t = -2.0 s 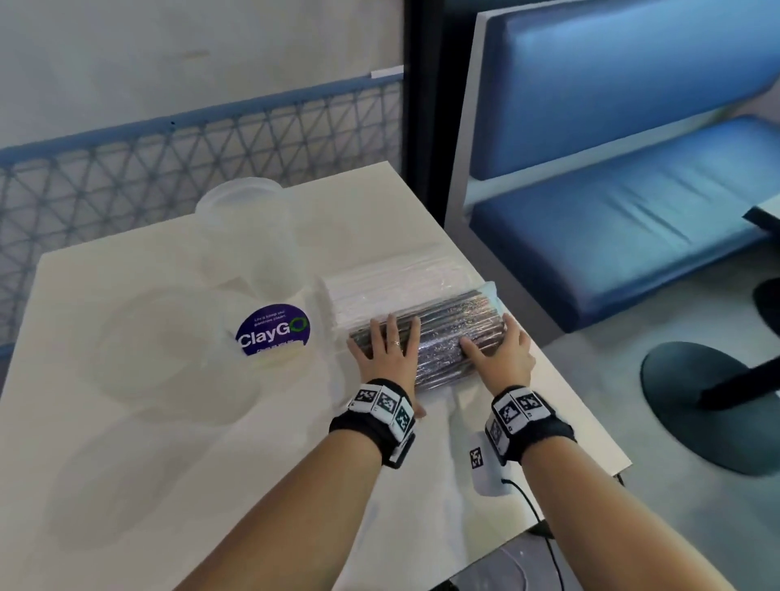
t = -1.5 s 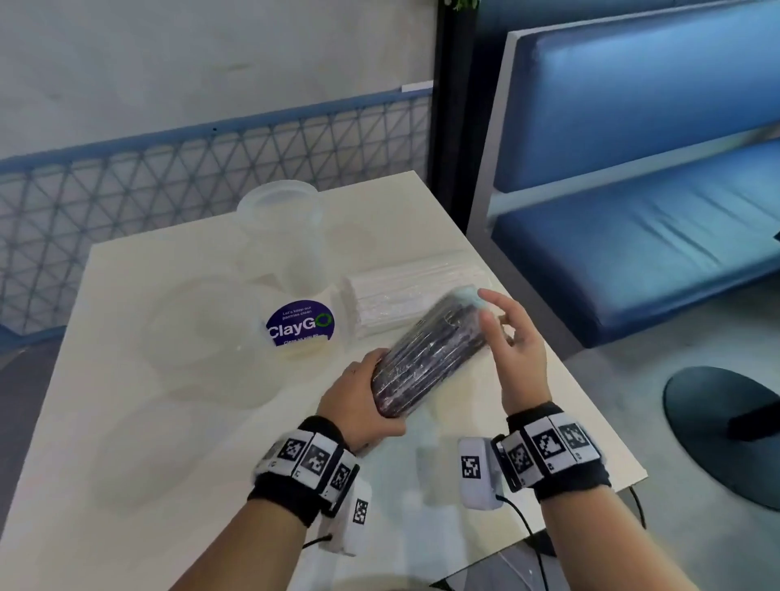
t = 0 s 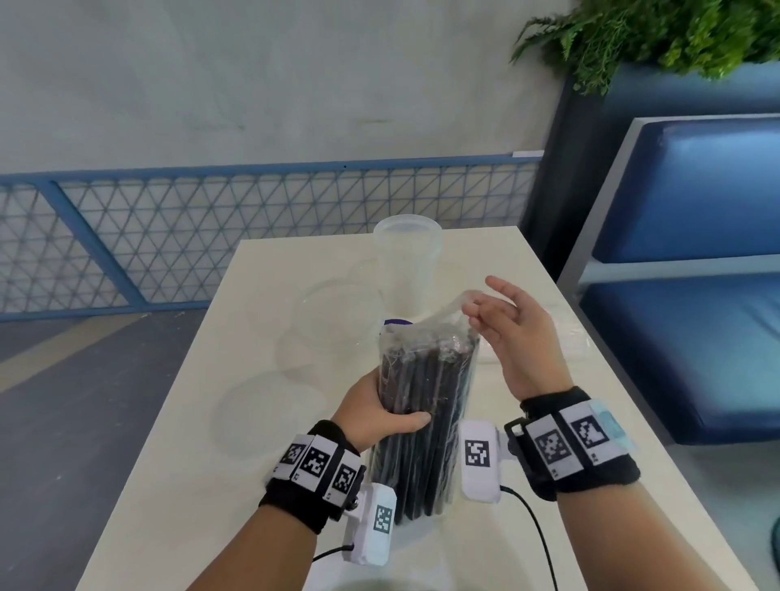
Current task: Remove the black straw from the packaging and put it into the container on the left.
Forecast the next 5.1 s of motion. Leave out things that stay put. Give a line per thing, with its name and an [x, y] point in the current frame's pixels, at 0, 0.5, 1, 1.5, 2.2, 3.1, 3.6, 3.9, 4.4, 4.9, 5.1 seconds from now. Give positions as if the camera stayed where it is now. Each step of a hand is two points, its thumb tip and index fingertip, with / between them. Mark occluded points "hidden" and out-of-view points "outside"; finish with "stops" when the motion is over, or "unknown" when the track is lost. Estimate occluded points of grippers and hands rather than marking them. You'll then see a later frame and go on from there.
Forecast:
clear plastic pack of black straws: [423, 417] [423, 425] [417, 417] [319, 425] [240, 435] [230, 399] [219, 406] [219, 395] [221, 388] [220, 375] [223, 367]
bunch of wrapped black straws: hidden hidden hidden hidden hidden [224, 315] [219, 324] [219, 310] [218, 293] [231, 286] [233, 279]
left hand: [427, 416]/[420, 380] [430, 434]/[421, 389] [427, 426]/[410, 384] [317, 433]/[314, 384] [236, 441]/[241, 390] [233, 419]/[223, 368] [219, 384]/[215, 331] [213, 369]/[212, 327] [210, 343]/[195, 310] [216, 328]/[198, 289] [211, 316]/[193, 285]
right hand: [481, 304]/[487, 277] [453, 296]/[462, 282] [436, 320]/[449, 348] [302, 379]/[284, 346] [221, 363]/[210, 367] [196, 330]/[228, 288] [199, 333]/[206, 308] [202, 299]/[207, 278] [195, 300]/[223, 275] [200, 302]/[207, 293] [206, 291]/[212, 283]

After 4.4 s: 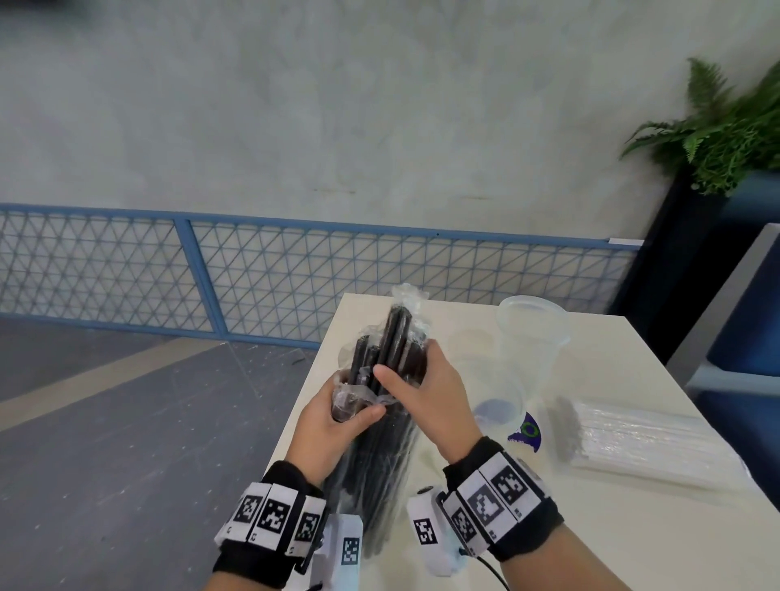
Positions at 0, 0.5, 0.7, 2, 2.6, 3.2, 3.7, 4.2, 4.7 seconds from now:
clear plastic pack of black straws: [373, 453] [376, 439] [375, 430] [378, 441] [378, 442] [382, 462] [377, 467] [385, 458] [394, 425]
bunch of wrapped black straws: [397, 359] [403, 351] [402, 342] [421, 325] [448, 295] [475, 293] [542, 282] [482, 338] [506, 376]
left hand: [386, 410]/[368, 372] [397, 396]/[377, 352] [384, 380]/[373, 348] [399, 391]/[381, 354] [394, 404]/[375, 370] [389, 400]/[378, 369] [378, 396]/[362, 367] [384, 392]/[367, 362] [395, 390]/[379, 362]
right hand: [378, 365]/[401, 342] [375, 364]/[379, 356] [379, 354]/[381, 346] [388, 345]/[392, 334] [423, 296]/[425, 297] [428, 311]/[435, 311] [488, 292]/[501, 295] [457, 341]/[475, 335] [409, 347]/[406, 336]

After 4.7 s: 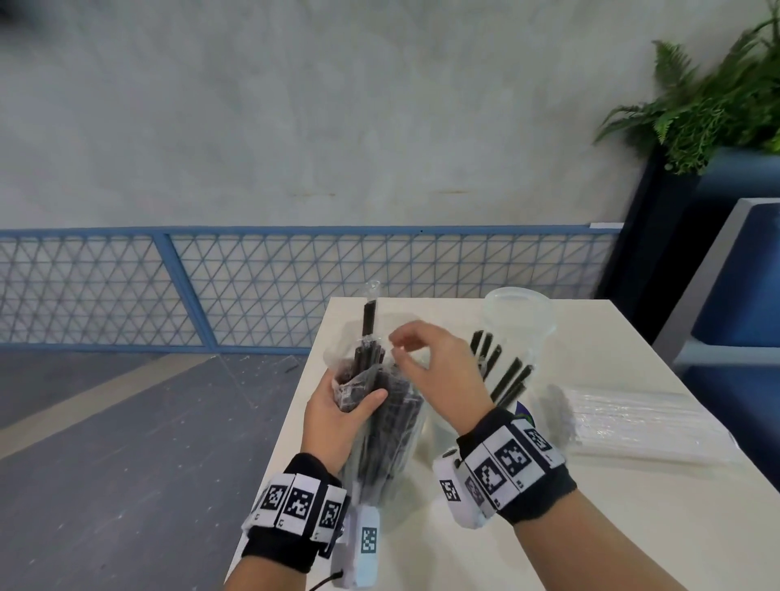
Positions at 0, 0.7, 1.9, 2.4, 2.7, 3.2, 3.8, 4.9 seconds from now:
clear plastic pack of black straws: [384, 429] [373, 457] [378, 459] [380, 444] [384, 447] [378, 450] [386, 457] [379, 473]
bunch of wrapped black straws: hidden [372, 396] [381, 377] [402, 334] [399, 338] [429, 301] [420, 305] [420, 300]
left hand: [383, 393]/[365, 367] [406, 451]/[369, 372] [394, 429]/[382, 393] [370, 408]/[378, 398] [379, 408]/[386, 399] [374, 418]/[380, 428] [376, 415]/[383, 410] [413, 444]/[392, 400]
right hand: [393, 350]/[390, 339] [344, 432]/[367, 408] [353, 381]/[371, 371] [381, 320]/[386, 309] [366, 357]/[387, 328] [404, 297]/[417, 292] [373, 352]/[383, 337] [376, 343]/[386, 338]

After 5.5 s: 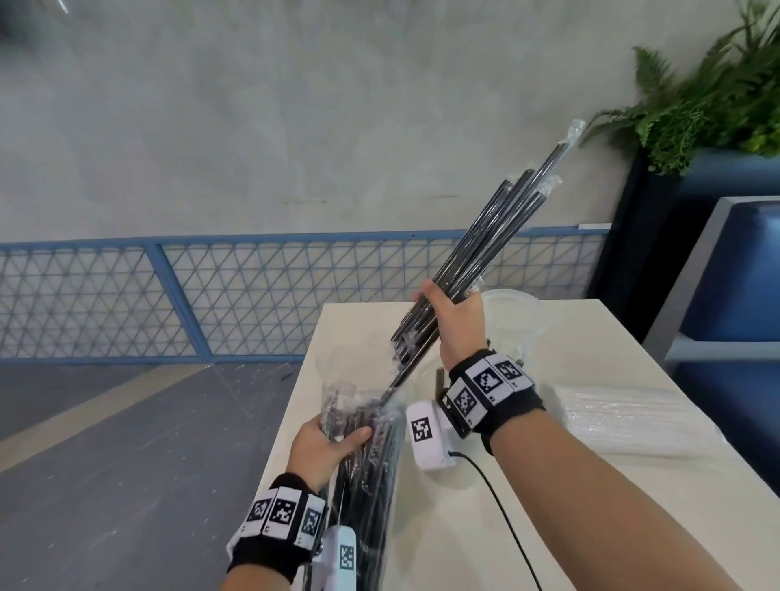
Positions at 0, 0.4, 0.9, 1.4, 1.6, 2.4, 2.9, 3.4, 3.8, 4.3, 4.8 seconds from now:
clear plastic pack of black straws: [363, 480] [352, 481] [370, 440] [374, 435] [377, 427] [377, 430] [375, 430] [374, 429] [377, 428] [364, 423] [357, 426]
bunch of wrapped black straws: [473, 262] [546, 211] [470, 288] [460, 338] [467, 347] [455, 375] [446, 374] [449, 376] [448, 375] hidden hidden
left hand: [369, 432]/[358, 420] [352, 417]/[334, 431] [367, 403]/[355, 400] [370, 402]/[361, 390] [373, 402]/[362, 389] [372, 405]/[362, 390] [370, 406]/[361, 390] [369, 405]/[360, 391] [372, 407]/[363, 393] [380, 429]/[359, 394] [377, 428]/[349, 386]
right hand: [422, 284]/[434, 285] [480, 240]/[497, 238] [434, 328]/[452, 314] [427, 353]/[449, 335] [440, 343]/[455, 333] [453, 353]/[456, 329] [424, 377]/[426, 362] [434, 393]/[464, 338] [446, 370]/[450, 352] [378, 383]/[390, 359] [381, 402]/[354, 379]

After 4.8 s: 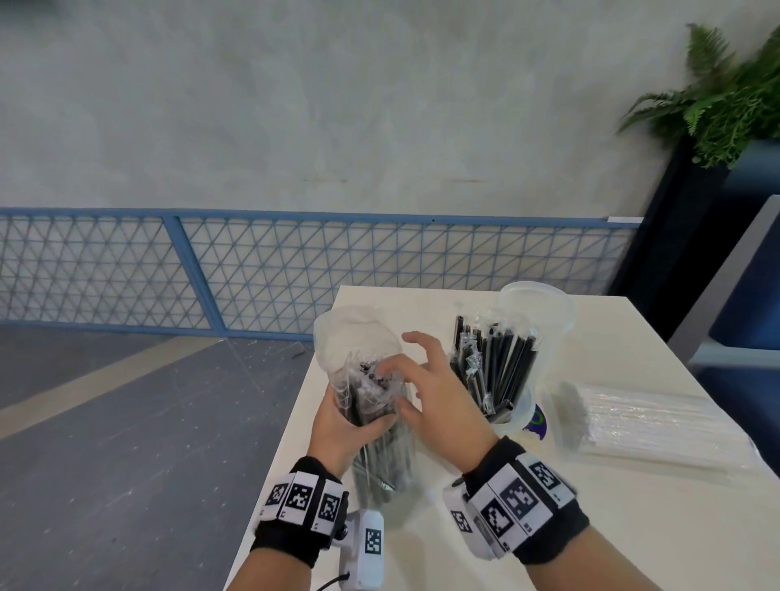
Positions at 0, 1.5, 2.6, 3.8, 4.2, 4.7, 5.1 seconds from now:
clear plastic pack of black straws: [375, 417] [377, 429] [378, 425] [373, 412] [358, 399] [374, 403] [377, 406]
bunch of wrapped black straws: hidden hidden [402, 378] [466, 328] [526, 306] [489, 345] [472, 359]
left hand: [396, 419]/[367, 374] [387, 437]/[369, 387] [397, 422]/[375, 381] [394, 416]/[370, 385] [368, 391]/[346, 371] [382, 393]/[363, 370] [386, 399]/[367, 375]
right hand: [402, 394]/[376, 369] [386, 416]/[381, 361] [373, 380]/[387, 349] [447, 308]/[451, 304] [501, 281]/[514, 281] [461, 336]/[476, 332] [443, 348]/[481, 318]

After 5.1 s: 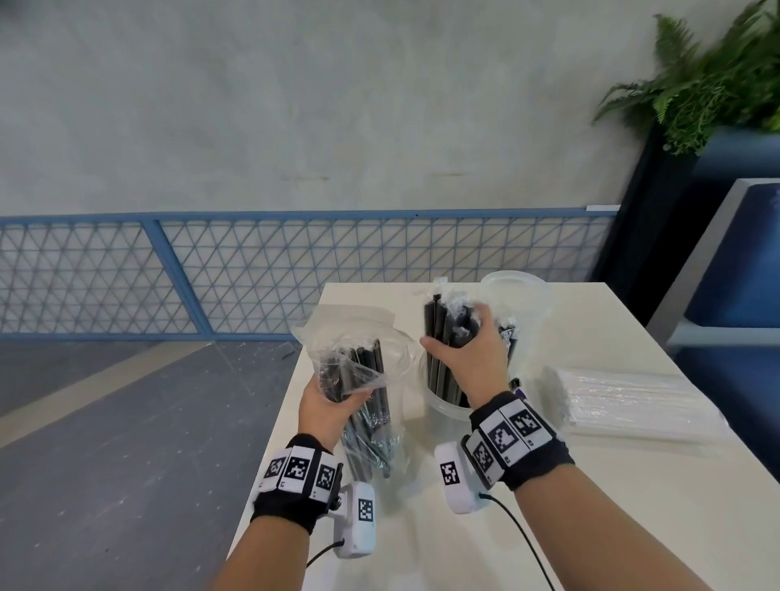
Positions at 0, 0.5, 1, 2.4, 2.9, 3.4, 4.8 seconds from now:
clear plastic pack of black straws: [362, 397] [367, 404] [367, 404] [380, 435] stops
bunch of wrapped black straws: hidden hidden hidden [393, 402] [392, 406] [395, 401] [473, 318]
left hand: [370, 390]/[351, 368] [374, 394]/[356, 370] [374, 396]/[358, 373] [402, 434]/[379, 369] [365, 368]/[366, 377] [351, 364]/[350, 384] [384, 438]/[374, 408]
right hand: [423, 337]/[459, 306] [429, 335]/[420, 340] [434, 343]/[446, 303] [360, 406]/[382, 381] [363, 406]/[391, 375] [362, 405]/[377, 384] [448, 297]/[464, 287]

